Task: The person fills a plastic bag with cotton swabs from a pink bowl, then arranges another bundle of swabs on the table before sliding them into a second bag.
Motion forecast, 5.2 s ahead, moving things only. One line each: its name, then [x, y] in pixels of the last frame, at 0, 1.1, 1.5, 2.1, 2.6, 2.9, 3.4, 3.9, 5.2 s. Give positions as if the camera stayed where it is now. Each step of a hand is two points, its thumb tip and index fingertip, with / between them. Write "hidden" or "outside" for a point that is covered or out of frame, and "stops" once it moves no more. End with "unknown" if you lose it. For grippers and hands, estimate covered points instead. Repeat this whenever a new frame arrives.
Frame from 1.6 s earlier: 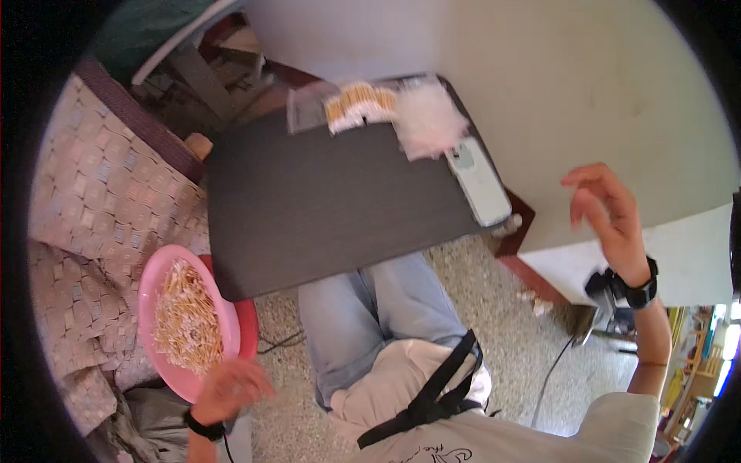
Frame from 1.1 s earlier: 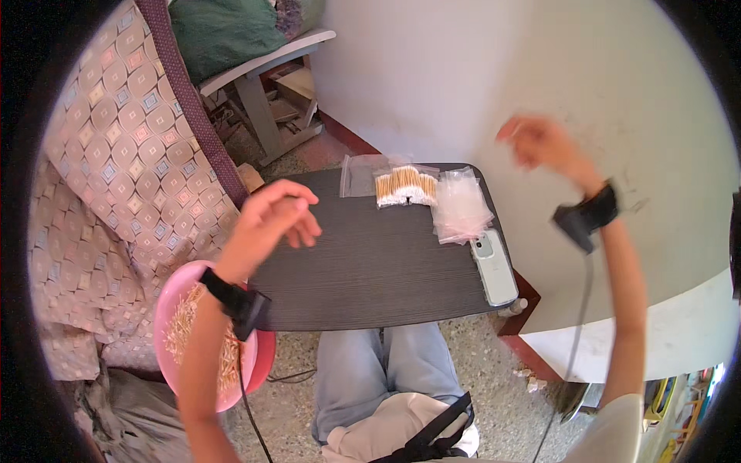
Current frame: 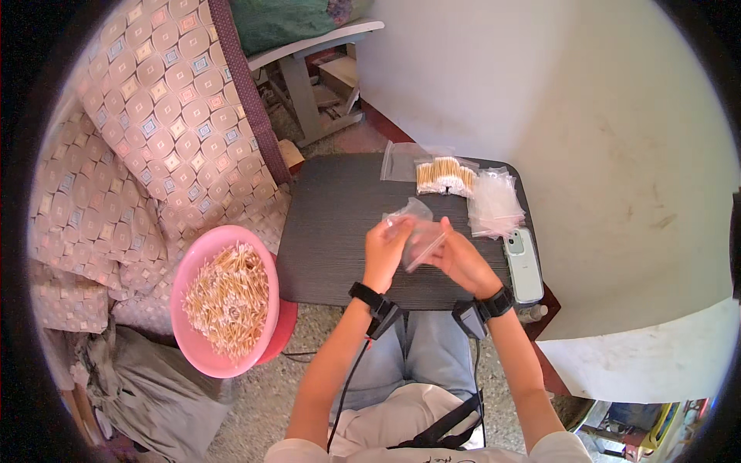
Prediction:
small clear zip bag: [417, 231] [390, 259] [411, 251] [406, 258] [437, 237] [429, 238] stops
loose handful of cotton swabs: hidden hidden hidden hidden hidden hidden hidden [222, 276] [271, 228]
left hand: [412, 222]/[416, 221] [364, 243]/[355, 236] [405, 267]/[404, 269] [407, 277]/[398, 278] [292, 292]/[284, 287] [238, 298]/[219, 281] [229, 289]/[221, 276] [224, 280]/[212, 265] [267, 249]/[258, 216]
right hand: [443, 222]/[417, 225] [417, 264]/[417, 263] [406, 275]/[413, 275] [428, 268]/[430, 253] [448, 260]/[441, 251] [438, 261]/[433, 239] [451, 257]/[446, 242] [452, 258]/[446, 247] [455, 268]/[449, 260]

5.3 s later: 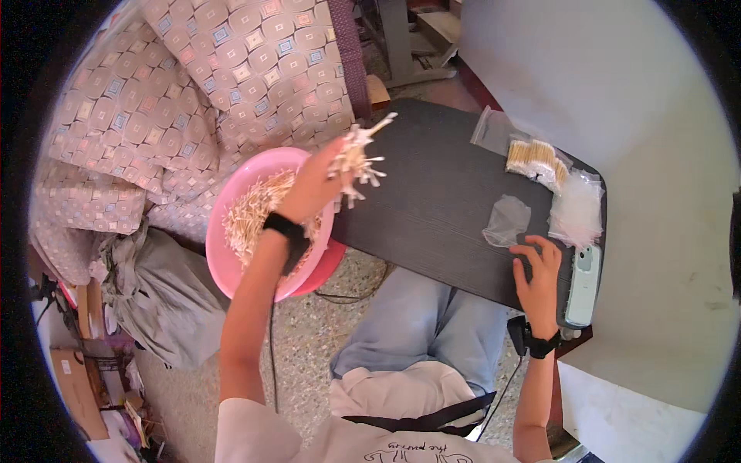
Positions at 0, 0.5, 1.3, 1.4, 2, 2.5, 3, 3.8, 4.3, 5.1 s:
loose handful of cotton swabs: [358, 160] [449, 184] stops
left hand: [349, 177]/[348, 139] [442, 176]/[447, 145] [453, 133]/[460, 131] [450, 135]/[457, 133] [432, 164]/[445, 166] [462, 193]/[469, 196] [455, 216]/[464, 219] [444, 223]/[453, 226] [445, 220]/[454, 224] [441, 130]/[454, 128]
right hand: [521, 263]/[518, 252] [544, 279]/[543, 267] [358, 413]/[337, 389] [337, 416]/[319, 399] [287, 375]/[294, 387] [303, 455]/[302, 455] [369, 445]/[354, 441] [398, 431]/[383, 426] [269, 436]/[266, 430] [356, 317]/[365, 285]

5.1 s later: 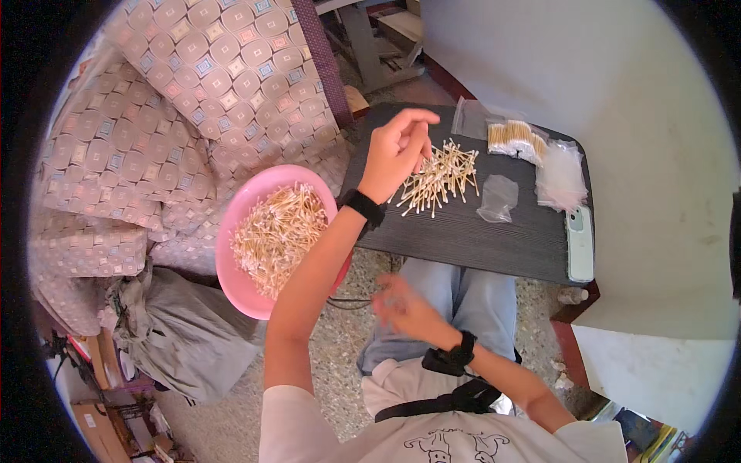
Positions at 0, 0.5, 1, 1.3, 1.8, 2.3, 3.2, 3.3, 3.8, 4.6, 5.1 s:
small clear zip bag: [498, 199] [498, 199] [498, 199] [498, 199] [498, 199] [498, 199] [499, 197] [504, 196] [522, 196] [519, 207] [519, 207]
left hand: [426, 127]/[436, 123] [442, 132]/[450, 120] [464, 107]/[467, 102] [533, 240]/[528, 208] [575, 297]/[558, 276] [594, 283]/[579, 263] [489, 224]/[492, 209] [493, 220]/[495, 210] [510, 217]/[511, 214] [439, 188]/[420, 168] [427, 180]/[421, 182]
right hand: [376, 311]/[378, 281] [403, 226]/[422, 195] [412, 248]/[427, 216] [552, 159]/[554, 148] [567, 168]/[564, 170] [534, 159]/[541, 151] [503, 224]/[500, 208] [508, 219]/[504, 204] [533, 220]/[533, 208] [520, 235]/[528, 204] [518, 228]/[518, 206]

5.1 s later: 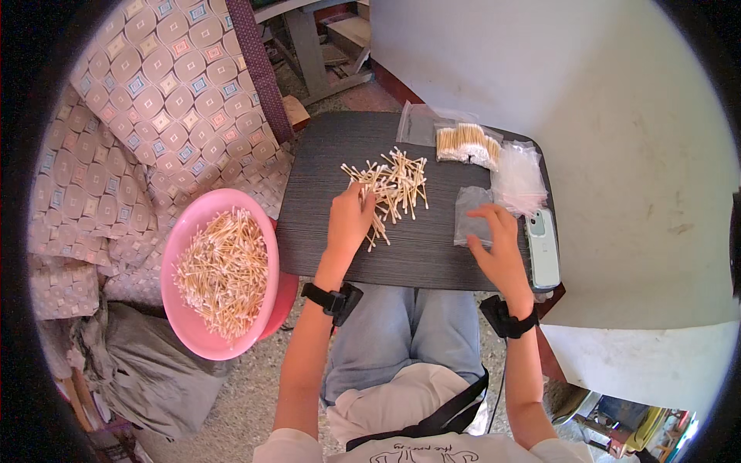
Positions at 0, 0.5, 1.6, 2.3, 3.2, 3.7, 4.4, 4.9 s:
small bundle of cotton swabs: hidden hidden hidden [382, 181] [412, 194] [414, 195] [410, 203] [416, 205]
left hand: [371, 194]/[365, 196] [364, 192]/[362, 184] [363, 193]/[361, 183] [373, 187]/[389, 191] [413, 213]/[411, 201] [412, 220]/[407, 195] [409, 223]/[391, 174] [418, 218]/[421, 195]
right hand: [475, 239]/[474, 216] [424, 238]/[419, 219] [416, 240]/[412, 219] [382, 212]/[390, 184] [411, 197]/[414, 185] [407, 195]/[413, 204] [405, 211]/[415, 211] [413, 213]/[418, 206]

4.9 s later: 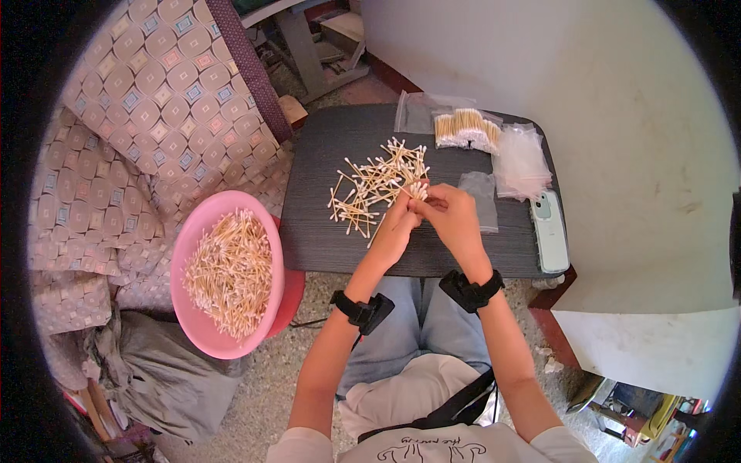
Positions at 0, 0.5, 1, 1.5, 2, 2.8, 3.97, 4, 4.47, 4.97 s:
small clear zip bag: [478, 201] [478, 201] [478, 201] [478, 201] [478, 201] [478, 201] [469, 206] [469, 205] [461, 235] [460, 243]
small bundle of cotton swabs: [418, 193] [427, 205] hidden hidden hidden [449, 272] [479, 240] [479, 239] [470, 243] [458, 247]
left hand: [421, 207]/[423, 183] [438, 203]/[442, 194] [458, 227]/[455, 214] [452, 225]/[439, 193] [455, 240]/[423, 184] [446, 240]/[451, 251] [471, 241]/[468, 236] [472, 242]/[468, 236] [472, 269]/[470, 253] [460, 246]/[457, 236]
right hand: [415, 202]/[420, 194] [437, 216]/[439, 202] [436, 213]/[425, 192] [429, 214]/[429, 189] [435, 231]/[438, 221] [451, 278]/[459, 272] [491, 247]/[481, 256] [490, 247]/[480, 256] [484, 250]/[484, 250] [477, 249]/[475, 239]

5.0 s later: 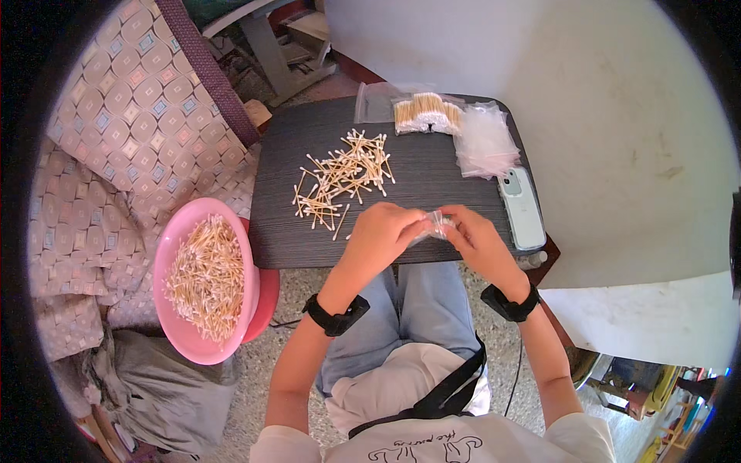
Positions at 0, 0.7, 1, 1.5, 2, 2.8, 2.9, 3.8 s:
small clear zip bag: [426, 226] [419, 226] [416, 228] [413, 235] [404, 234] [402, 226] [400, 224] [401, 205]
small bundle of cotton swabs: [426, 230] [419, 239] [415, 240] [407, 246] [408, 249] [394, 246] [393, 243] [396, 219]
left hand: [427, 229]/[423, 220] [417, 219]/[419, 214] [413, 217]/[416, 211] [409, 230]/[409, 220] [392, 221]/[388, 206] [385, 223]/[388, 217] [383, 222]/[386, 217] [379, 205]/[387, 210]
right hand: [445, 231]/[443, 221] [438, 223]/[419, 222] [441, 219]/[421, 216] [420, 231]/[410, 235] [417, 240]/[415, 240] [416, 243]/[408, 238] [418, 237]/[409, 231] [425, 211]/[416, 209]

